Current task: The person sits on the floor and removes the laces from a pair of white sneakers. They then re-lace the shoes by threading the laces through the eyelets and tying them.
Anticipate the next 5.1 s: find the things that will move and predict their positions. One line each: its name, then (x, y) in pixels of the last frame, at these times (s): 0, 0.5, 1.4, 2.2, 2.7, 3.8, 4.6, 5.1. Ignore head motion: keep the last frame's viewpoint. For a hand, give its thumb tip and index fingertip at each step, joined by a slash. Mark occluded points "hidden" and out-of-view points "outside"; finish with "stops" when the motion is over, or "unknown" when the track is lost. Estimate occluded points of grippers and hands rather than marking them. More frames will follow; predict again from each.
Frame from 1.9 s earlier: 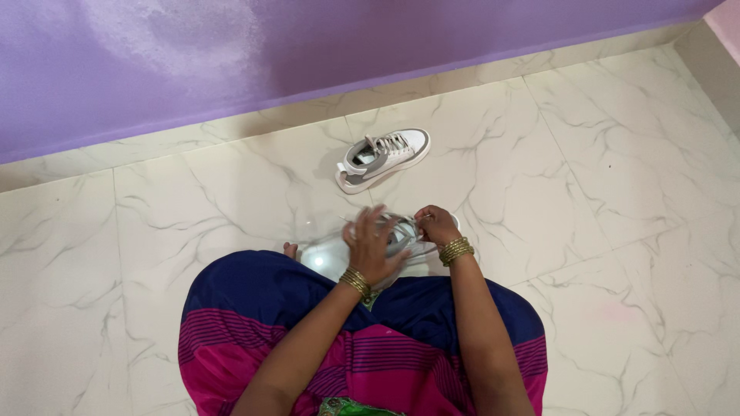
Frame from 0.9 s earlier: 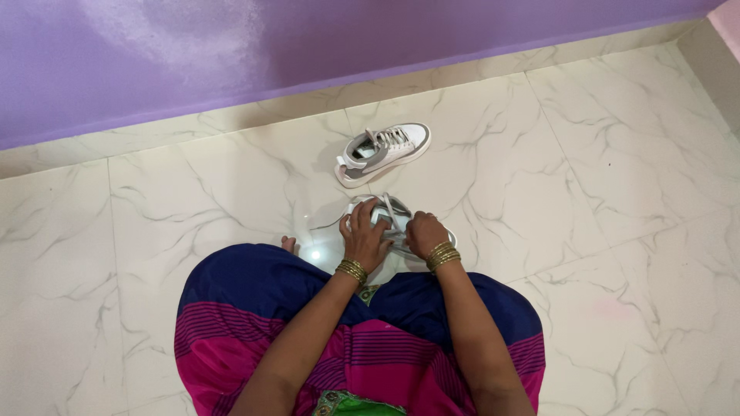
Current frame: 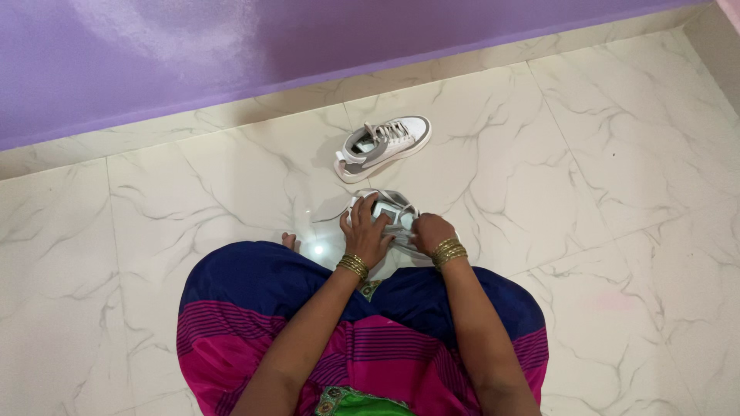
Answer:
white shoelace: (410, 231) (436, 230) (416, 221) (414, 226) (409, 222) (409, 214) (416, 208) (412, 216)
left hand: (392, 239)/(387, 225) (393, 239)/(389, 224) (393, 240)/(387, 225) (394, 241)/(388, 227) (392, 236)/(386, 224) (389, 234)/(385, 222) (386, 231)/(381, 219) (386, 220)/(386, 214)
right hand: (411, 245)/(417, 237) (468, 238)/(469, 232) (426, 205)/(426, 202) (420, 214)/(419, 216) (417, 211)/(409, 217) (428, 204)/(429, 206) (440, 195)/(424, 185) (460, 207)/(463, 208)

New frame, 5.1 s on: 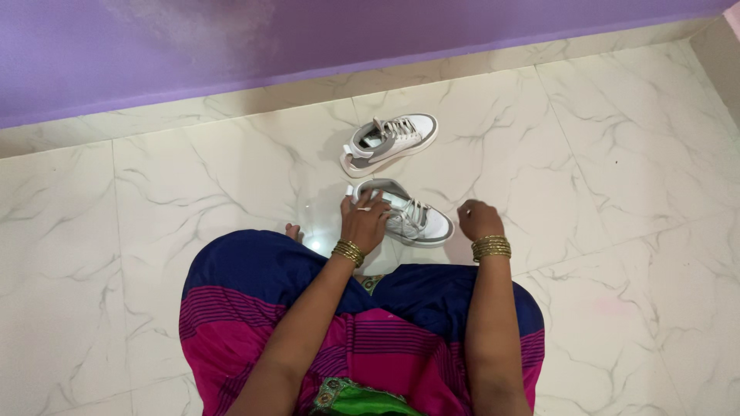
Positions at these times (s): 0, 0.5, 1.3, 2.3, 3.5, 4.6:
white shoelace: (413, 213) (412, 204) (395, 207) (409, 222) (408, 225) (403, 217)
left hand: (387, 216)/(387, 209) (300, 171)/(301, 163) (385, 217)/(380, 205) (394, 235)/(393, 219) stops
right hand: (461, 205)/(463, 207) (435, 191)/(438, 188) (410, 223)/(406, 217) (417, 231)/(418, 229) (412, 239)/(414, 230) (406, 238)/(408, 235)

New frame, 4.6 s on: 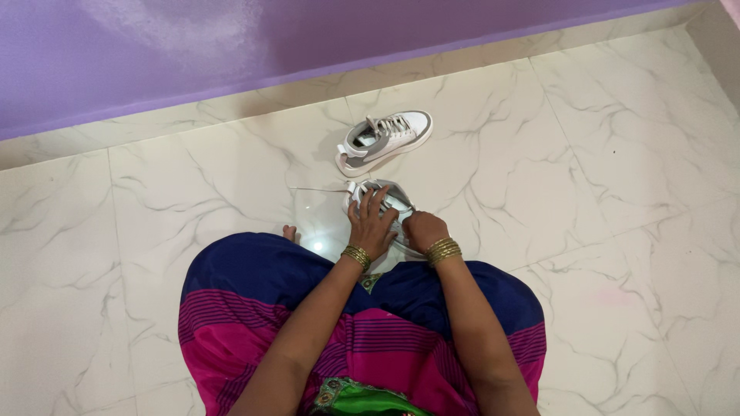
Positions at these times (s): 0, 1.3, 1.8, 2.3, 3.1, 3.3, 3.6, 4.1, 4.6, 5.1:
white shoelace: (405, 216) (421, 221) (411, 219) (411, 229) (412, 218) (413, 218) (406, 215) (406, 216) (411, 216) (417, 219)
right hand: (409, 237)/(410, 234) (439, 213)/(434, 201) (412, 230)/(416, 228) (421, 234)/(424, 237) (434, 188)/(432, 177) (424, 204)/(427, 201) (414, 211)/(419, 209) (424, 211)/(425, 209) (419, 214)/(423, 210) (433, 200)/(427, 204)

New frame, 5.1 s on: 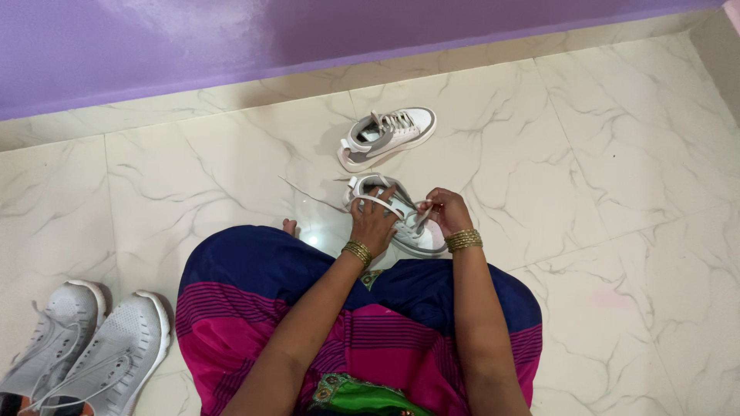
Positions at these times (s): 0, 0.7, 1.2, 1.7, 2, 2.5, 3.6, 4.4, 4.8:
white and grey sneaker: (402, 220) (403, 218) (401, 217) (401, 216) (400, 216) (402, 217) (390, 209) stops
white shoelace: (416, 216) (420, 212) (418, 214) (426, 209) (456, 210) (415, 196) (394, 210) (399, 224) (406, 228)
left hand: (394, 232)/(400, 218) (393, 231)/(399, 216) (392, 229)/(400, 215) (392, 230)/(400, 217) (392, 229)/(400, 215) (409, 231)/(402, 199) (390, 212)/(362, 185) (393, 226)/(380, 193) (392, 225)/(381, 193)
right hand: (433, 198)/(427, 202) (439, 197)/(434, 201) (449, 198)/(455, 188) (449, 195)/(446, 188) (518, 188)/(513, 185) (427, 202)/(425, 190) (396, 226)/(405, 224) (404, 241)/(407, 234) (418, 244)/(417, 240)

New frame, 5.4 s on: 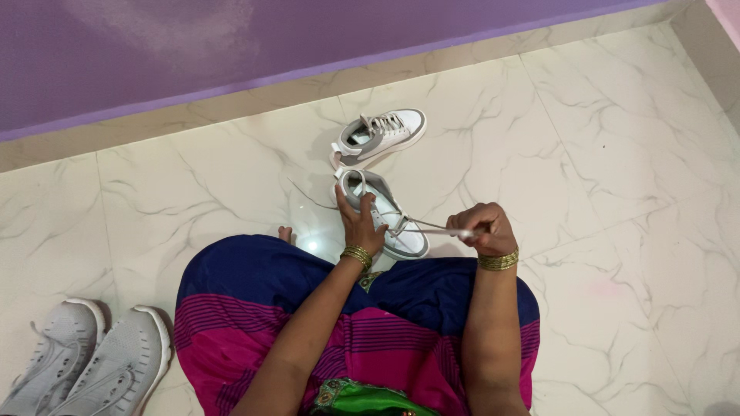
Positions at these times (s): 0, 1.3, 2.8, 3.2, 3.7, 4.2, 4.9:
white shoelace: (428, 228) (400, 214) (398, 216) (402, 219) (404, 212) (420, 217) (424, 206)
right hand: (482, 239)/(467, 236) (395, 214)/(402, 207) (408, 216)/(403, 218) (410, 208)/(408, 219) (420, 210)/(416, 216) (442, 197)/(446, 189) (437, 198)/(437, 196)

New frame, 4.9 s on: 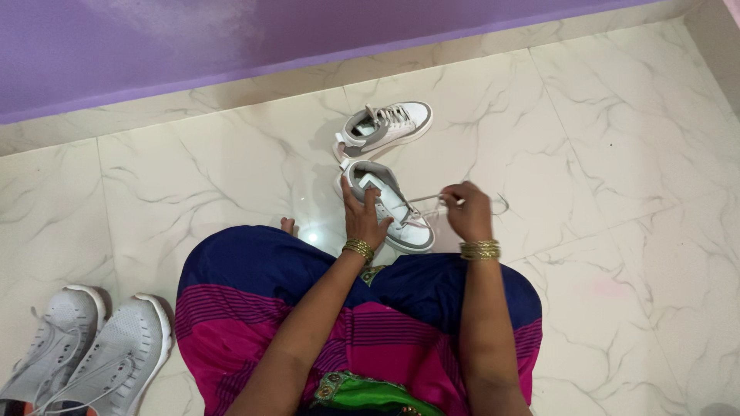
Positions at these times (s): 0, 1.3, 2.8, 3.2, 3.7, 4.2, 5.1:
white shoelace: (430, 202) (413, 216) (556, 330) (709, 280) (410, 227) (362, 204) (374, 169)
left hand: (392, 219)/(377, 191) (396, 224)/(372, 186) (395, 223)/(375, 189) (395, 225)/(368, 179) (429, 254)/(426, 198) (353, 173)/(369, 180) (372, 207)/(371, 188)
right hand: (444, 195)/(444, 192) (403, 233)/(404, 229) (715, 331)/(727, 321) (637, 236)/(648, 212) (432, 225)/(422, 213) (444, 212)/(460, 184) (396, 163)/(389, 159)

